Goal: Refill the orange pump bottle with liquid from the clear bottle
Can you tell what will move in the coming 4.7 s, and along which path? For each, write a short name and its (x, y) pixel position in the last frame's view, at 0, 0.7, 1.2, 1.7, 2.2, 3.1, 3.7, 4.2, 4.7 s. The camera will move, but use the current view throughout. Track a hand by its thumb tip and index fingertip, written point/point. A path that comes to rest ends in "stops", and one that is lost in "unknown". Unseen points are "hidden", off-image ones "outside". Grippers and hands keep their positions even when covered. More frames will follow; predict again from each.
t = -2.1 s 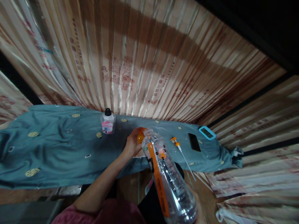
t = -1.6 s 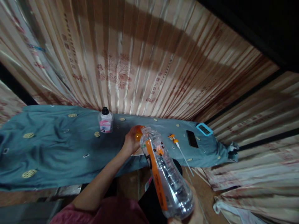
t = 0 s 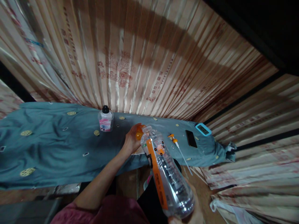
right hand: (174, 213)/(180, 179) (175, 213)/(179, 179) (174, 215)/(179, 178) (174, 215)/(179, 178) (174, 215)/(179, 178) (171, 216)/(179, 178) (166, 214)/(179, 179) stops

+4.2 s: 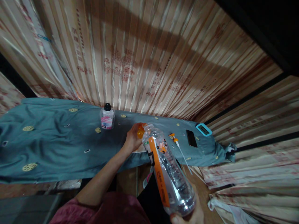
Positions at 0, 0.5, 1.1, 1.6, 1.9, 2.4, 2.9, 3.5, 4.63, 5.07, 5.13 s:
large clear bottle with orange label: (168, 170) (169, 171) (168, 171) (168, 171) (167, 169) (165, 167) (168, 166) (136, 154) hidden (92, 137) (92, 138)
orange translucent bottle: (141, 133) (141, 133) (140, 133) (140, 133) (140, 133) (141, 133) (140, 133) (145, 139) stops
left hand: (147, 132)/(145, 127) (147, 132)/(145, 127) (146, 133)/(145, 127) (146, 132)/(144, 127) (147, 132)/(145, 127) (147, 136)/(145, 124) (147, 139)/(143, 122) (124, 166)/(129, 145) unknown
right hand: (167, 211)/(180, 177) (168, 211)/(180, 177) (167, 211)/(180, 178) (168, 211)/(180, 177) (172, 208)/(177, 176) (175, 202)/(175, 177) (186, 207)/(174, 177) (147, 186)/(143, 158) (136, 169)/(138, 162) (166, 147)/(168, 144) (170, 144)/(172, 142)

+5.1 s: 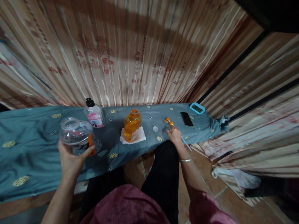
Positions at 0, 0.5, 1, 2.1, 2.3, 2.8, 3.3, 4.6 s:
orange pump head with white tube: (171, 124) (172, 125) (239, 147) (171, 87) (140, 102) (135, 112) stops
left hand: (96, 145)/(69, 135) (106, 162)/(95, 150) (125, 148)/(115, 136) (137, 129)/(130, 119) stops
right hand: (165, 129)/(168, 126) (171, 128)/(173, 126) (230, 147)/(231, 149) (159, 94)/(160, 93) (134, 106)/(137, 105) (132, 118)/(133, 108) (130, 117)/(132, 114) (129, 118)/(134, 112)

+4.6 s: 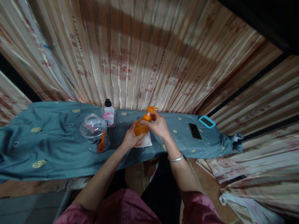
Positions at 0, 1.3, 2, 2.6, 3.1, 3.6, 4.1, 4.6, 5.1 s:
orange pump head with white tube: (148, 117) (147, 117) (146, 116) (145, 117) (140, 114) (145, 116) (145, 117) (148, 113) (146, 118)
white paper tissue: (145, 141) (145, 141) (145, 141) (145, 141) (147, 137) (154, 118) (152, 120) (150, 120) (148, 130)
left hand: (145, 134)/(141, 121) (145, 134)/(140, 121) (145, 133)/(140, 121) (144, 133)/(139, 121) (143, 130)/(136, 119) (147, 132)/(141, 121) (146, 131)/(142, 122) (147, 142)/(140, 128) (146, 133)/(142, 119)
right hand: (140, 120)/(145, 116) (140, 120)/(145, 114) (141, 119)/(142, 116) (148, 125)/(150, 121) (146, 137)/(148, 134) (147, 122)/(148, 117) (143, 123)/(144, 117) (145, 121)/(146, 119) (141, 131)/(144, 126)

